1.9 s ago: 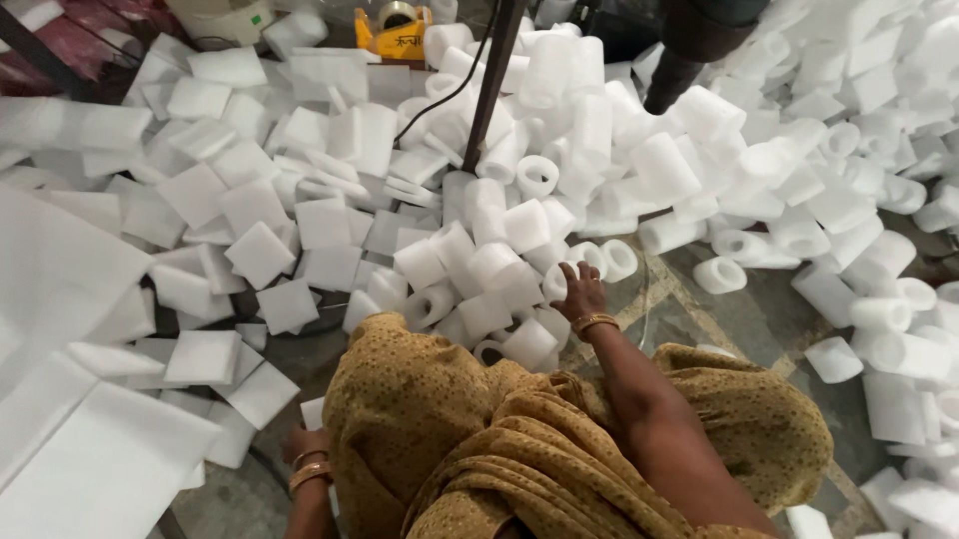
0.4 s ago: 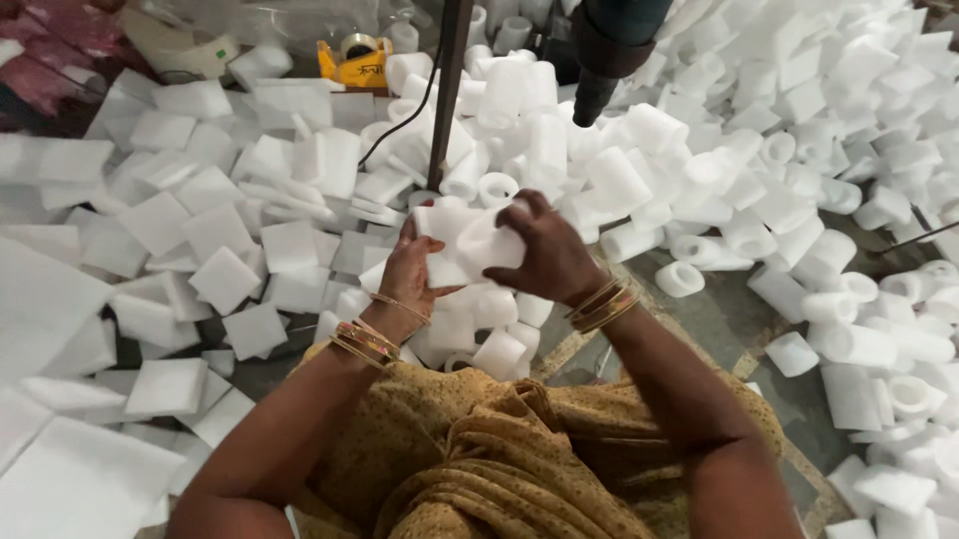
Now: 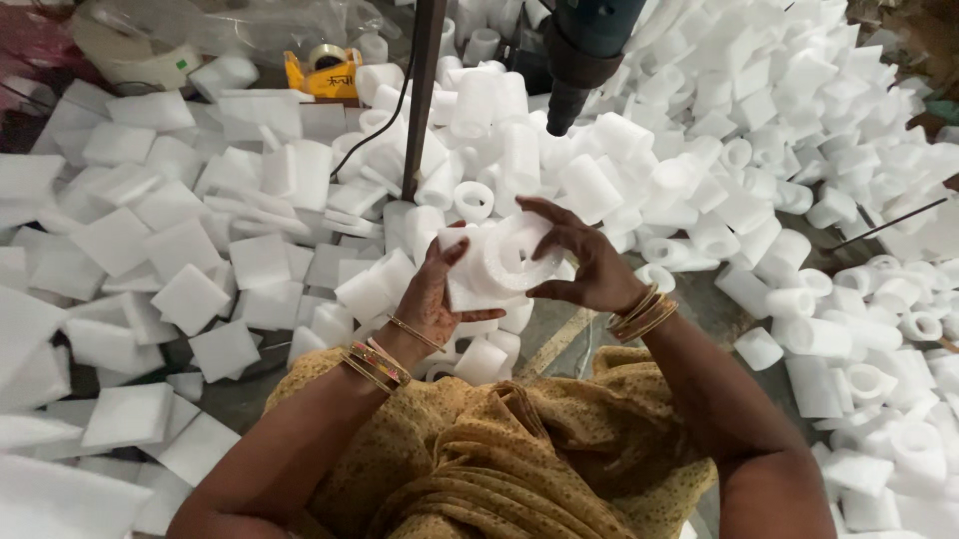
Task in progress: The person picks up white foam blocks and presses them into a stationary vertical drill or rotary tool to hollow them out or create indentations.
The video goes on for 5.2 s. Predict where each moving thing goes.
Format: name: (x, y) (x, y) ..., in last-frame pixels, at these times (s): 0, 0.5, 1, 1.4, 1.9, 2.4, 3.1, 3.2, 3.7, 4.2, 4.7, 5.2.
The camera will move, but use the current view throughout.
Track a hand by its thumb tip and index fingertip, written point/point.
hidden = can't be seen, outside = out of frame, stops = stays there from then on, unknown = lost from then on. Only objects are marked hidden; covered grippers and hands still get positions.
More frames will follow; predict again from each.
white foam tube: (517, 252) (531, 245) (563, 223) (549, 239) (543, 204) (557, 153) (551, 154) (547, 161) (524, 247) (535, 267) (515, 281) (514, 281)
white foam square: (468, 273) (481, 260) (505, 251) (506, 257) (508, 236) (517, 186) (516, 191) (510, 194) (478, 246) (493, 254) (472, 283) (474, 284)
left hand: (457, 242)/(462, 222) (469, 233)/(477, 215) (474, 215)/(502, 209) (481, 212)/(520, 217) (479, 197)/(517, 203) (475, 146)/(525, 152) (467, 152)/(520, 158) (469, 157)/(518, 159) (448, 205)/(481, 192) (468, 250)/(496, 217) (449, 226)/(472, 192) (466, 238)/(488, 198)
right hand: (528, 299)/(534, 257) (503, 287)/(562, 200) (539, 260)/(589, 184) (534, 275)/(573, 197) (536, 236)/(560, 173) (547, 178)/(570, 118) (542, 181)/(567, 125) (535, 190)/(562, 131) (523, 300)/(558, 203) (547, 293)/(558, 215) (526, 303)/(519, 258) (531, 322)/(523, 238)

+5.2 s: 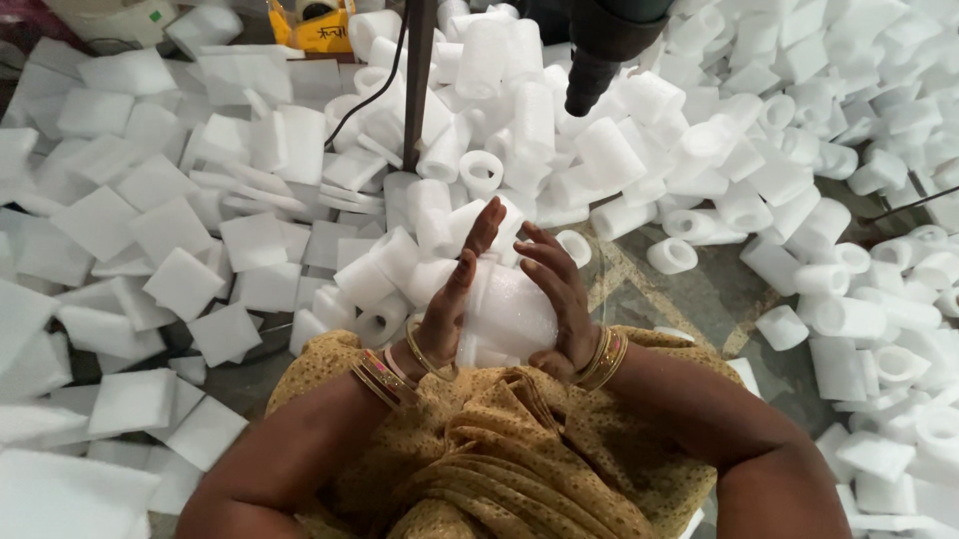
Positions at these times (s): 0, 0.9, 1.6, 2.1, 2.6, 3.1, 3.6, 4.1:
white foam tube: (517, 311) (515, 302) (514, 293) (518, 292) (505, 301) hidden hidden hidden
white foam square: (472, 310) (469, 299) (463, 287) (481, 285) (458, 301) hidden hidden hidden
left hand: (462, 264)/(487, 204) (464, 252)/(479, 192) (476, 274)/(484, 175) (492, 307)/(494, 183) (487, 267)/(489, 179) (448, 213)/(439, 177) (255, 254)/(251, 238) (176, 353)/(147, 363)
right hand: (537, 359)/(528, 261) (546, 306)/(530, 211) (556, 318)/(547, 232) (540, 277)/(530, 244) (530, 292)/(517, 263) (883, 137)/(885, 133) (522, 286)/(527, 264) (481, 287)/(494, 284)

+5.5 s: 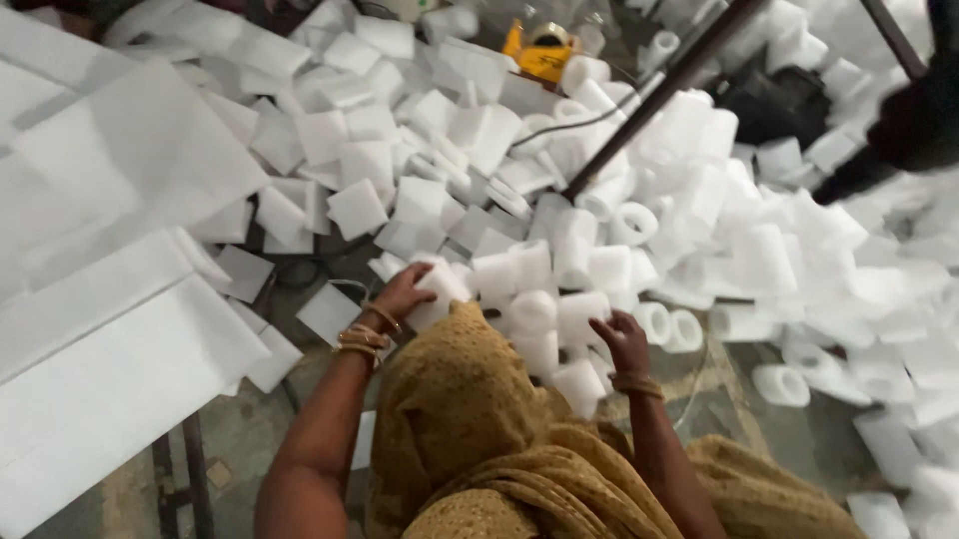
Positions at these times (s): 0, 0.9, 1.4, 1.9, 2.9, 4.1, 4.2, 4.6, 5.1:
white foam tube: (581, 317) (582, 268) (575, 272) (554, 292) (590, 293) (755, 312) (739, 320) (706, 334) (726, 271)
white foam square: (439, 284) (525, 288) (544, 287) (521, 282) (535, 260) (636, 311) (641, 314) (639, 330) (664, 285)
left hand: (439, 294)/(434, 262) (503, 278)/(522, 277) (524, 271)/(544, 261) (548, 296)/(544, 276) (536, 248)/(529, 223) (628, 288)/(653, 271) (637, 289)/(665, 277) (638, 283)/(662, 297) (651, 229)/(693, 264)
right hand: (591, 319)/(606, 309) (596, 288)/(599, 283) (555, 297)/(570, 281) (543, 304)/(551, 292) (593, 319)/(609, 310) (705, 348)/(836, 281) (689, 357)/(803, 280) (667, 370)/(759, 304) (703, 294)/(752, 243)

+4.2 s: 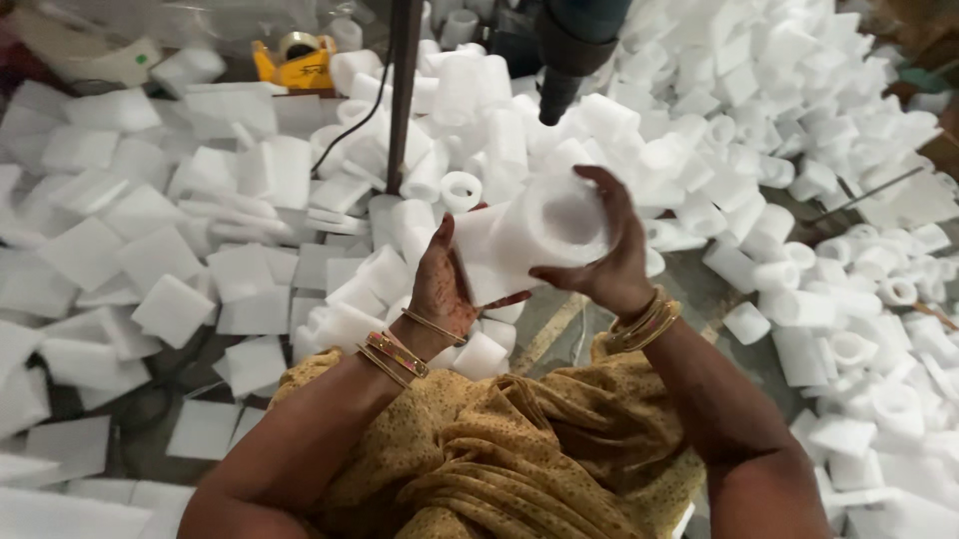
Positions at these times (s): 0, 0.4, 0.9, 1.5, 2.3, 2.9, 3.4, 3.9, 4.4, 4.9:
white foam tube: (554, 223) (547, 247) (543, 187) (556, 140) (539, 190) (544, 263) (540, 258) (526, 281) (527, 277) (518, 261)
white foam square: (490, 256) (504, 269) (509, 221) (517, 181) (502, 211) (501, 247) (493, 250) (483, 269) (482, 274) (481, 248)
left hand: (469, 236)/(493, 215) (478, 231)/(509, 233) (470, 179)/(522, 193) (462, 139)/(526, 147) (458, 164)/(515, 175) (468, 234)/(514, 226) (464, 229)/(501, 215) (472, 216)/(497, 198) (493, 230)/(505, 203) (510, 249)/(509, 182)
right hand: (534, 273)/(582, 169) (532, 292)/(573, 203) (533, 215)/(553, 156) (542, 167)/(567, 105) (528, 230)/(560, 150) (560, 289)/(558, 218) (563, 264)/(547, 197) (552, 250)/(527, 200) (542, 295)/(534, 240) (548, 248)/(518, 220)

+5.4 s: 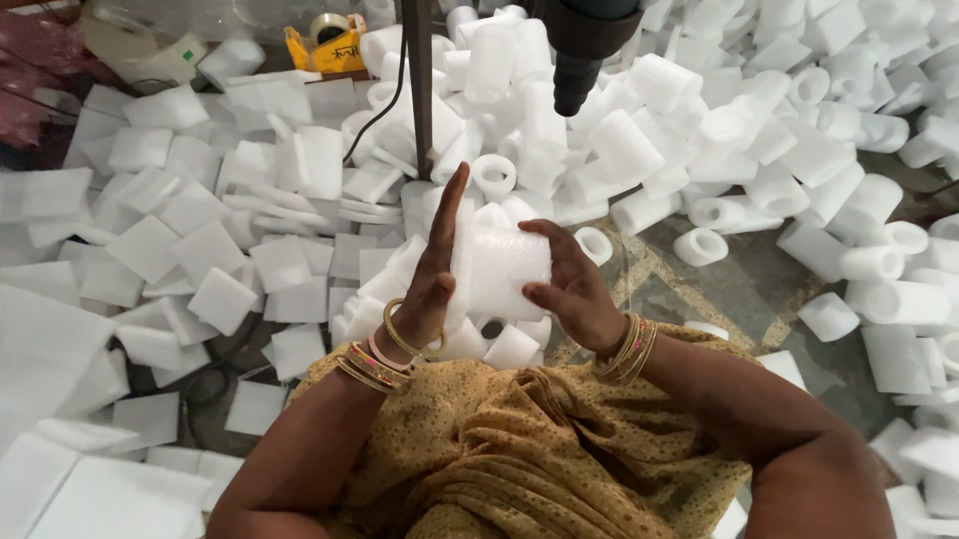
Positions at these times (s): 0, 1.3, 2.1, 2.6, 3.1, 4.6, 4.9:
white foam tube: (509, 273) (521, 253) hidden hidden hidden hidden hidden
white foam square: (460, 266) (471, 243) hidden hidden hidden hidden hidden
white foam tube: hidden hidden hidden hidden hidden (434, 256) (435, 194)
white foam square: hidden hidden hidden hidden hidden (387, 277) (410, 239)
left hand: (451, 283)/(457, 174) (475, 275)/(470, 182) (438, 239)/(443, 221) (436, 231)/(434, 210) (373, 277)/(356, 257) (386, 273)/(363, 265) (393, 225)/(401, 206)
right hand: (524, 294)/(524, 227) (517, 316)/(534, 228) (878, 77)/(904, 81) (612, 207)/(628, 193) (495, 307)/(497, 294) (437, 281)/(450, 260) (453, 232)/(478, 201)

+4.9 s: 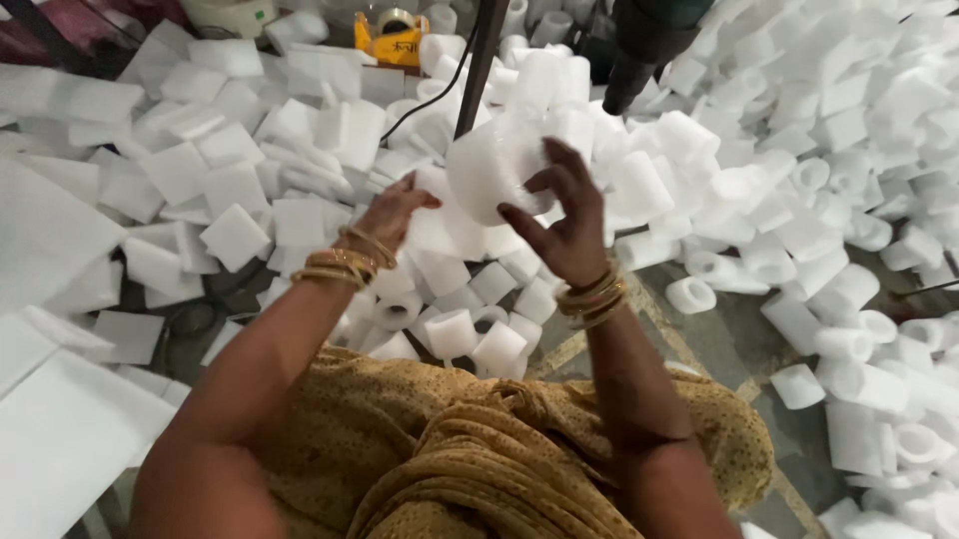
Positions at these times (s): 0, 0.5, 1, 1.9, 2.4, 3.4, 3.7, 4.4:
white foam tube: (496, 171) (547, 235) (575, 252) (593, 189) (613, 129) (585, 202) (580, 231) (579, 239)
white foam square: (445, 217) (512, 263) (533, 274) (560, 224) (567, 171) (541, 204) (541, 205) (540, 219)
left hand: (434, 199)/(444, 185) (507, 205)/(529, 211) (536, 222)/(551, 231) (518, 162)/(569, 186) (511, 120)/(570, 140) (513, 147)/(559, 147) (500, 172)/(549, 163) (508, 209)/(553, 181)
right hand: (503, 211)/(534, 188) (545, 293)/(570, 197) (569, 315)/(596, 196) (578, 211)/(614, 154) (593, 155)/(636, 98) (567, 245)/(624, 167) (576, 273)/(608, 191) (587, 256)/(613, 172)

